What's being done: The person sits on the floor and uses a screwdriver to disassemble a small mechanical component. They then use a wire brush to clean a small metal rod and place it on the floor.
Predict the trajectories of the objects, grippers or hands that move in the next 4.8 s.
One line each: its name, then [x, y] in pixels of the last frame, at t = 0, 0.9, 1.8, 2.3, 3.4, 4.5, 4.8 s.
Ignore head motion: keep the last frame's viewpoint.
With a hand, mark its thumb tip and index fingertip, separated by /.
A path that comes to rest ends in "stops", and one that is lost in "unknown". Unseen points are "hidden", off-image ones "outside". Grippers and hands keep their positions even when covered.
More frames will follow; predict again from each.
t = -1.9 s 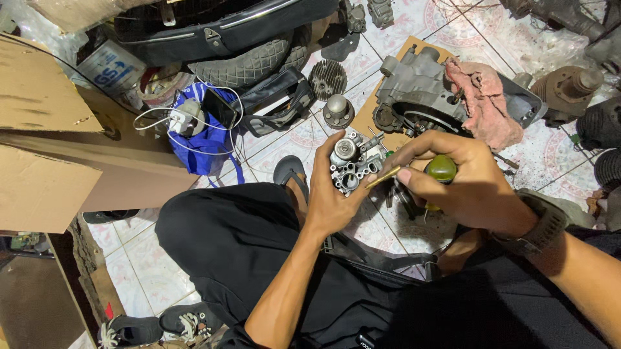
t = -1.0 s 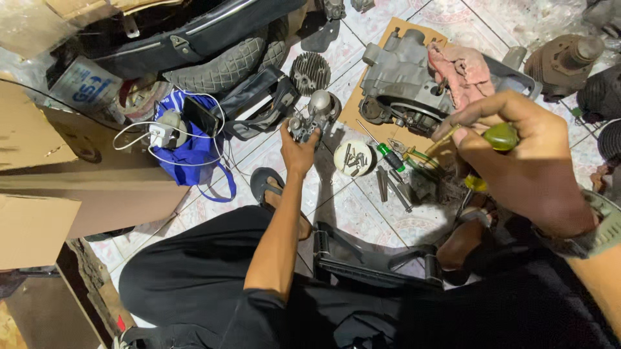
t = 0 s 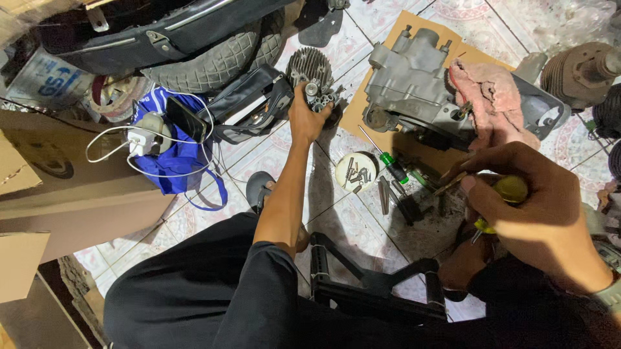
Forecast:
small metal carburetor body: [318, 96] [320, 97] [327, 114] stops
small brass rod: [450, 183] [443, 185] [404, 219] [346, 196] [362, 197] [387, 260] [389, 268]
yellow and black screwdriver: [492, 215] [488, 215] outside [411, 221] [393, 243] stops
dark wire brush: [406, 207] [406, 207] [406, 207] hidden [396, 193] [434, 278] [432, 280]
left hand: [330, 104]/[309, 85] [338, 104]/[302, 83] [408, 235]/[417, 201] [342, 197]/[339, 180] [354, 209]/[354, 191] [385, 269]/[382, 259] [388, 278]/[379, 268]
right hand: [467, 185]/[470, 175] [461, 182]/[460, 172] [413, 215]/[409, 205] [395, 188]/[409, 183] [396, 197]/[400, 194] [432, 277]/[443, 294] [425, 287]/[434, 297]

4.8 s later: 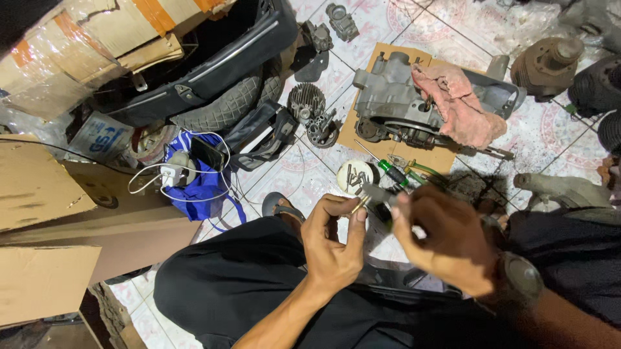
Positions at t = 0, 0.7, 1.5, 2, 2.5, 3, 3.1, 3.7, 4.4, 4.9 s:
small brass rod: [360, 205] [354, 210] [362, 225] [364, 227] [370, 229] [362, 224] [359, 223] hidden hidden hidden
dark wire brush: [386, 199] [382, 207] [391, 204] [387, 221] [392, 215] [382, 210] [391, 205] [378, 236] [378, 241] [382, 239]
left hand: [358, 210]/[353, 208] [357, 213]/[352, 211] [354, 226]/[356, 218] [359, 231]/[365, 220] [377, 237]/[375, 219] [354, 222]/[362, 222] [350, 219]/[362, 222] [348, 220]/[361, 225] [349, 234]/[364, 232] [349, 237]/[364, 232]
right hand: [390, 216]/[400, 224] [390, 223]/[406, 230] [397, 231]/[400, 209] [377, 240]/[381, 238] [380, 233]/[392, 232] [388, 219]/[405, 221] [405, 211]/[418, 210] [385, 235]/[396, 235] [386, 242]/[406, 240] [392, 245]/[407, 240]

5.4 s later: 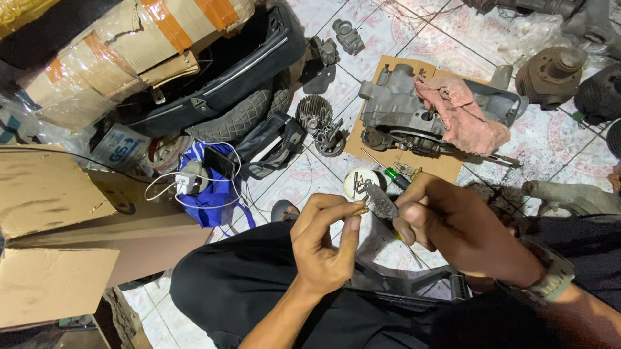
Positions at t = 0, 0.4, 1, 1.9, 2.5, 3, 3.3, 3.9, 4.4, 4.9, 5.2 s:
small brass rod: [361, 210] [362, 219] [361, 219] [364, 214] [366, 210] [368, 208] stops
dark wire brush: [386, 207] [384, 210] [383, 214] [383, 204] [383, 201] [385, 197] [390, 194] [385, 194] stops
left hand: [354, 217]/[359, 206] [360, 219]/[359, 211] [355, 217]/[356, 212] [360, 216]/[362, 212] [365, 216]/[362, 216] [369, 213]/[369, 205] [366, 209]/[368, 197] [369, 210]/[366, 201] [371, 215]/[368, 201] [368, 214]/[366, 197] [369, 217]/[366, 205]
right hand: [409, 209]/[405, 220] [406, 214]/[400, 223] [405, 216]/[400, 229] [400, 205]/[402, 217] [398, 202]/[402, 213] [404, 201]/[402, 201] [401, 202]/[401, 197] [392, 204]/[396, 202] [394, 205]/[404, 199] [389, 207]/[402, 207] [390, 208]/[407, 209]

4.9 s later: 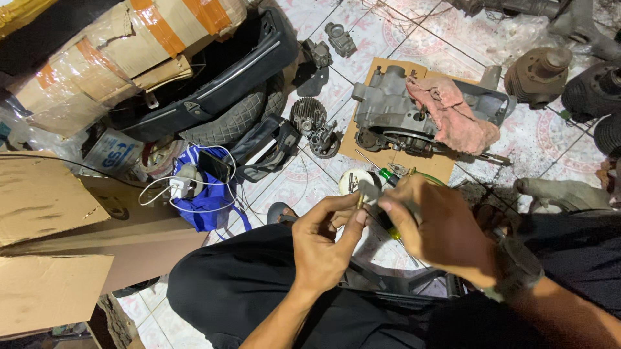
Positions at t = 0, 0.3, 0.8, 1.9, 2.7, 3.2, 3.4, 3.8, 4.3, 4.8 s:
small brass rod: [360, 202] [362, 204] [358, 207] [353, 217] [342, 218] [351, 207] [355, 207] [343, 196] [369, 196] [364, 187]
dark wire brush: [378, 197] [379, 197] [382, 195] [374, 218] [373, 215] [382, 196] [386, 187] [383, 187] [377, 180] [388, 184]
left hand: [363, 215]/[361, 197] [365, 217]/[361, 205] [356, 217]/[357, 209] [351, 213]/[351, 211] [356, 215]/[353, 208] [350, 211]/[352, 198] [357, 212]/[354, 206] [347, 205]/[341, 167] [367, 207]/[364, 196] [364, 205]/[362, 199]
right hand: [384, 207]/[396, 207] [385, 208]/[402, 209] [395, 202]/[395, 202] [390, 223]/[388, 224] [389, 219]/[393, 221] [397, 204]/[391, 201] [393, 202]/[394, 192] [397, 198]/[396, 185] [387, 195]/[385, 186] [390, 191]/[392, 183]

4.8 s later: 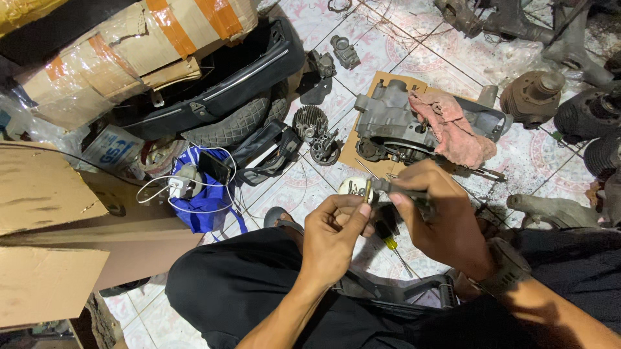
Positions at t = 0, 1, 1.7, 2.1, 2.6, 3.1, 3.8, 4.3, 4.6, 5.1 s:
small brass rod: [368, 191] [361, 193] [363, 197] [366, 199] [365, 206] [361, 196] [367, 194] [369, 194] [379, 202] [384, 189]
dark wire brush: [393, 188] [381, 196] [384, 196] [385, 200] [378, 205] [388, 198] [380, 204] [391, 198] [408, 177] [422, 167]
right hand: [396, 195]/[397, 188] [388, 200]/[396, 201] [393, 200]/[397, 199] [392, 206]/[402, 205] [385, 209]/[393, 215] [395, 201]/[401, 203] [386, 213]/[391, 209] [396, 208]/[397, 199] [395, 197]/[391, 186] [404, 184]/[399, 168]

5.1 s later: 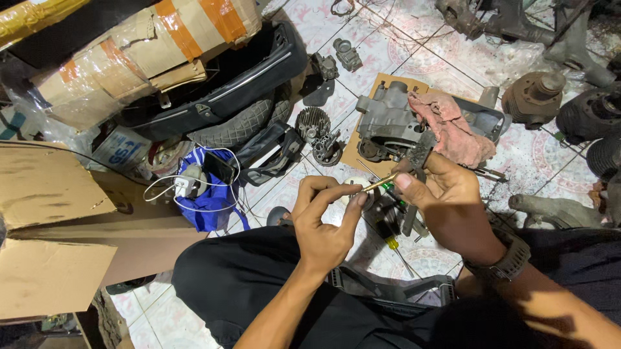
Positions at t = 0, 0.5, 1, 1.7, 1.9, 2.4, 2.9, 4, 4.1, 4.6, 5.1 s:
small brass rod: [378, 183] [379, 170] [378, 173] [381, 179] [380, 181] [379, 183] [381, 184] [369, 175] [363, 175] [368, 178] [373, 179]
dark wire brush: [415, 163] [418, 154] [419, 158] [425, 159] [424, 160] [423, 163] [425, 166] [383, 180] [389, 178] [385, 181] [383, 189]
left hand: [362, 194]/[357, 186] [359, 179]/[354, 173] [358, 179]/[353, 175] [364, 187]/[359, 181] [364, 188]/[359, 182] [362, 189]/[357, 185] [373, 190]/[363, 182] [366, 191]/[364, 184] [360, 190]/[358, 184] [364, 194]/[364, 188] [367, 196]/[367, 191]
right hand: [398, 179]/[394, 164] [400, 164]/[396, 156] [399, 167]/[395, 158] [405, 178]/[401, 165] [402, 178]/[397, 164] [402, 179]/[398, 167] [404, 182]/[401, 170] [392, 186]/[393, 191] [398, 185]/[400, 187] [395, 184]/[396, 188] [390, 190]/[394, 196]

